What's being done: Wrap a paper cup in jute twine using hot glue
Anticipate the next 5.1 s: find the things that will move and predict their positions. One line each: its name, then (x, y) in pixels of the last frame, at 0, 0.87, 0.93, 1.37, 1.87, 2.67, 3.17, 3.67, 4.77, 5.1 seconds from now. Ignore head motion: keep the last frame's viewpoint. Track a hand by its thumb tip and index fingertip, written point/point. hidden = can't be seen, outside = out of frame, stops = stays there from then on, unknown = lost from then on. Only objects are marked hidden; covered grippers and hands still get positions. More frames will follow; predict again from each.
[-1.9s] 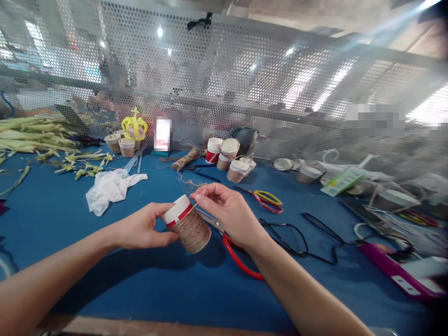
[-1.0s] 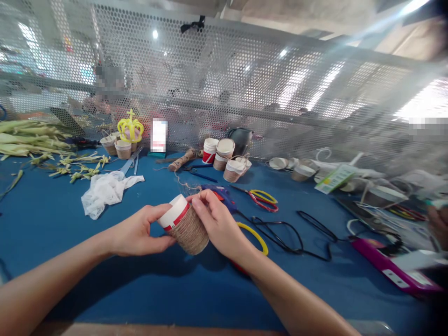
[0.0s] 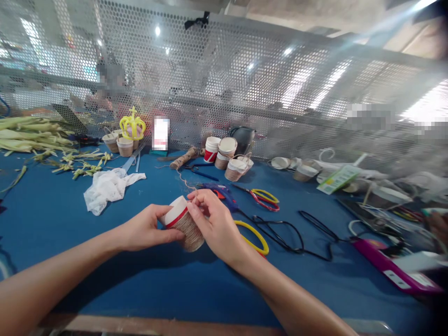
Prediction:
twine-wrapped paper cup: (184, 224) (181, 219) (181, 218) (195, 234) (205, 257) (198, 223) (186, 206) stops
blue hot glue gun: (222, 192) (222, 192) (222, 192) (222, 192) (222, 192) (220, 189) (232, 192) (223, 209) stops
jute twine strand: (188, 198) (184, 196) (184, 195) (179, 191) (144, 205) (173, 178) stops
left hand: (185, 236)/(185, 231) (184, 223)/(184, 222) (184, 222)/(185, 221) (187, 239)/(182, 243) (191, 258)/(191, 258) (183, 227)/(190, 226) (177, 212)/(183, 208) stops
right hand: (191, 203)/(194, 212) (184, 210)/(184, 215) (184, 210)/(184, 215) (178, 183)/(178, 188) (137, 198)/(141, 200) (222, 194)/(223, 193) (219, 207)/(220, 210) (216, 216)/(214, 223) (219, 219)/(219, 221) (220, 219)/(221, 222)

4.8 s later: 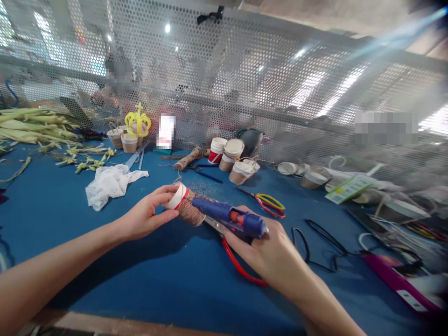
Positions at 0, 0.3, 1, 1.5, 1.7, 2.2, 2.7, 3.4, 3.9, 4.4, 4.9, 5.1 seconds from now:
blue hot glue gun: (232, 217) (234, 216) (236, 215) (238, 213) (237, 217) (229, 224) (239, 212) (242, 210) (239, 213) (240, 191) (220, 191) (213, 190)
right hand: (223, 223)/(224, 226) (225, 224)/(226, 227) (228, 222)/(230, 229) (230, 219)/(235, 233) (229, 222)/(234, 233) (222, 230)/(226, 238) (229, 218)/(237, 233) (230, 219)/(244, 235) (230, 221)/(228, 232) (227, 202)/(232, 206) (220, 192)/(227, 199) (209, 176)/(206, 187)

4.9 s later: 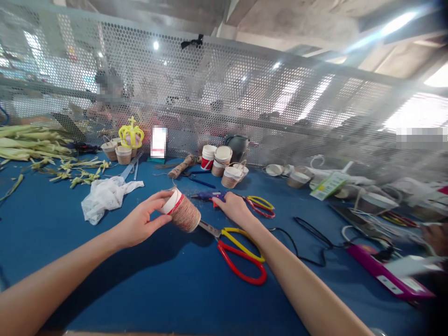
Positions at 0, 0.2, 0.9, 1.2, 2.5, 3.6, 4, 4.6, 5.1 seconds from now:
twine-wrapped paper cup: (182, 211) (185, 216) (189, 232) (188, 229) (189, 231) (186, 229) (183, 232) (184, 235) (181, 235)
jute twine strand: (171, 185) (171, 185) (173, 201) (197, 200) (199, 203) (196, 202) (193, 203) (191, 205) (186, 204)
left hand: (172, 215)/(178, 210) (173, 221)/(177, 220) (177, 233)/(186, 229) (177, 229)/(188, 220) (177, 231)/(187, 225) (184, 241)/(186, 226) (183, 235)/(181, 235) (184, 241)/(184, 237) (183, 236)/(182, 236)
right hand: (213, 197)/(219, 204) (200, 183)/(199, 193) (181, 208)/(184, 213) (196, 194)/(200, 196) (195, 202)/(200, 206) (194, 208)/(194, 215) (191, 211)/(193, 219) (190, 213)/(188, 216) (185, 218)/(187, 225)

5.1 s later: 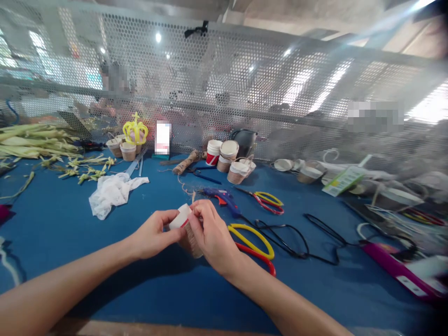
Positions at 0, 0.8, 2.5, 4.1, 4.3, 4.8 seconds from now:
twine-wrapped paper cup: (187, 231) (187, 232) (207, 277) (204, 257) (198, 235) (188, 210)
blue hot glue gun: (223, 198) (223, 198) (223, 198) (223, 198) (222, 197) (227, 179)
jute twine strand: (193, 201) (193, 202) (176, 184) stops
left hand: (189, 233)/(188, 232) (187, 232)/(185, 229) (196, 268)/(194, 269) (193, 254)/(201, 254) (189, 236)/(194, 232) (181, 215)/(184, 215)

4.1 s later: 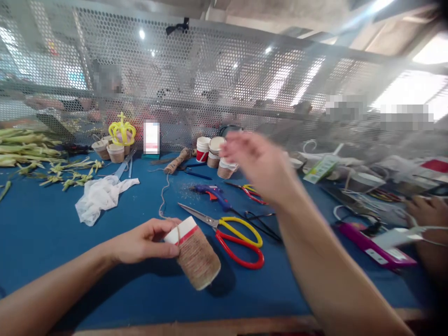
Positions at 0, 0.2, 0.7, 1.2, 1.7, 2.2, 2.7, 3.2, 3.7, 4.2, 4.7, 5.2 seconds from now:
twine-wrapped paper cup: (194, 253) (188, 232) (177, 208) (171, 209) stops
blue hot glue gun: (214, 193) (211, 192) (214, 175) (208, 207) (203, 216) (204, 215) (202, 218) (206, 212) (208, 211) (209, 205) (210, 206) (204, 217)
left hand: (183, 251)/(191, 250) (179, 233)/(185, 229) (171, 214)/(175, 213) (168, 211)/(169, 214) (167, 212)/(172, 210) (168, 212)/(174, 207) (168, 213)/(173, 210) (167, 214)/(167, 217) stops
right hand: (220, 159)/(219, 152) (212, 193)/(214, 189) (206, 191)/(210, 196) (198, 217)/(205, 224) (197, 221)/(202, 228) (199, 221)/(203, 228) (199, 222)/(203, 229) (200, 220)/(203, 226) (201, 218)/(203, 224) (201, 214)/(206, 223) (202, 215)/(212, 225) (198, 223)/(209, 233)

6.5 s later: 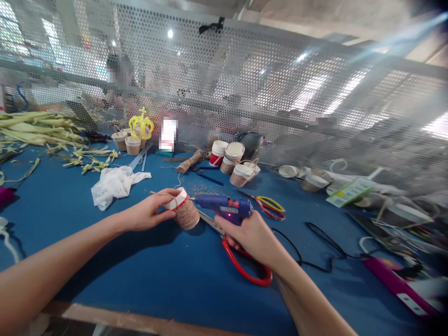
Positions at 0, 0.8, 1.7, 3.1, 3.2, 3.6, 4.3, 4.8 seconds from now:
twine-wrapped paper cup: (183, 209) (184, 208) (190, 220) (193, 227) (193, 227) (195, 225) (188, 227) (188, 226)
blue hot glue gun: (227, 207) (213, 192) hidden (223, 196) stops
jute twine strand: (178, 179) (178, 179) (204, 195) (206, 202) (206, 202) (205, 198) (195, 200) (196, 201)
left hand: (175, 213)/(177, 214) (176, 211)/(176, 214) (182, 217)/(193, 211) (183, 223)/(192, 221) (184, 222)/(192, 222) (183, 221)/(193, 217) (189, 230)/(185, 229) (189, 230)/(186, 229)
right hand: (214, 216)/(227, 234) (219, 191)/(224, 198) (204, 191)/(205, 199) (205, 201)/(208, 210) (205, 201)/(208, 210) (206, 200)/(207, 213) (196, 206)/(197, 214) (196, 207)/(195, 213)

